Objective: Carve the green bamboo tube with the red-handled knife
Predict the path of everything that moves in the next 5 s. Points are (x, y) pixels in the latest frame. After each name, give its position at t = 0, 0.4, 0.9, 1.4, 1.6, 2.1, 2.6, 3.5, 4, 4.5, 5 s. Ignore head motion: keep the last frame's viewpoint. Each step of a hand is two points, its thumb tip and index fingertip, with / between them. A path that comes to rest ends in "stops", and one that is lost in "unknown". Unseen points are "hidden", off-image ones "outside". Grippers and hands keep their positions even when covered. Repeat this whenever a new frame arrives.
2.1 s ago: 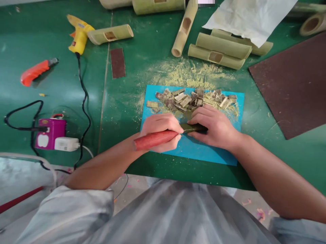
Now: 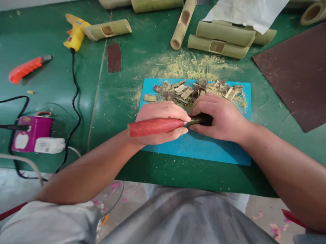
red-handled carving knife: (159, 126) (160, 132) (154, 129) (158, 130) (149, 131) (153, 127) (157, 129) (150, 128) (140, 124) (150, 130) (153, 142)
left hand: (165, 131)/(168, 128) (163, 128)/(166, 131) (162, 128)/(166, 127) (164, 129)/(167, 130) (158, 125)/(160, 132) (163, 127)/(164, 127) (163, 128)/(166, 129) (161, 128)/(161, 127) (152, 121)/(153, 128) (160, 128)/(162, 131) (162, 133)/(163, 140)

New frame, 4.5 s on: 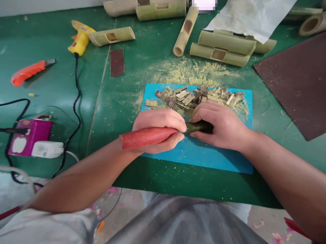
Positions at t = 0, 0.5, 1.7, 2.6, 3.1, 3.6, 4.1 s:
red-handled carving knife: (152, 136) (155, 149) (150, 137) (151, 136) (153, 138) (149, 139) (146, 137)
left hand: (162, 135)/(165, 138) (164, 139)/(165, 147) (165, 139)/(165, 136) (163, 134)/(163, 137) (164, 134)/(164, 140) (163, 132)/(164, 137) (160, 130)/(159, 138)

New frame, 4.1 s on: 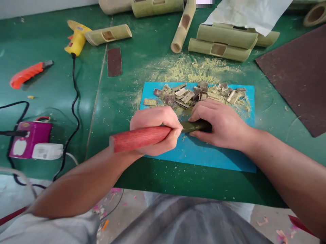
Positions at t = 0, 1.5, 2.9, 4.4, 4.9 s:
red-handled carving knife: (145, 137) (141, 130) (147, 142) (141, 138) (139, 139)
left hand: (159, 129)/(159, 137) (150, 139)/(156, 130) (159, 140)/(160, 143) (155, 132)/(157, 137) (152, 132)/(153, 139)

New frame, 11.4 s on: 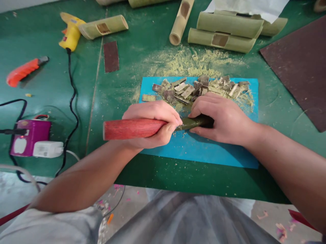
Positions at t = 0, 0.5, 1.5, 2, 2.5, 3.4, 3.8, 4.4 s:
red-handled carving knife: (139, 128) (136, 134) (143, 136) (140, 125) (135, 122) (300, 54) (257, 81) (232, 97)
thin dark green bamboo tube: (189, 123) (189, 123) (190, 122) (189, 122) (189, 120) (200, 121) (201, 118) (197, 116)
left hand: (156, 124)/(156, 131) (154, 125)/(154, 132) (158, 128)/(155, 136) (155, 125)/(153, 128) (144, 117)/(139, 98) (168, 135)/(158, 118) (160, 125)/(161, 119) (158, 122)/(164, 115)
right hand: (169, 129)/(171, 124) (170, 129)/(171, 124) (170, 130)/(171, 125) (170, 128)/(170, 123) (167, 124)/(165, 114) (198, 80)/(205, 77) (183, 91)/(196, 81) (182, 112)/(177, 100)

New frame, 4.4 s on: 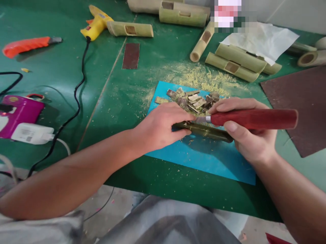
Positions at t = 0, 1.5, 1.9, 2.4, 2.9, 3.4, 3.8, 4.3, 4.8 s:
red-handled carving knife: (247, 119) (232, 131) (233, 131) (232, 129) (237, 130) (237, 125) (232, 125) (233, 127) (235, 131)
thin dark green bamboo tube: (203, 130) (195, 128) (198, 129) (193, 129) (196, 128) stops
left hand: (165, 130)/(172, 123) (161, 127)/(164, 124) stops
right hand: (199, 124)/(196, 113) (180, 134)/(176, 131) (175, 136)/(175, 129) (169, 131)/(173, 131) (175, 126)/(176, 129) (177, 127)/(177, 127) (177, 124)/(176, 124) (178, 125)/(177, 127) (177, 129)/(180, 134)

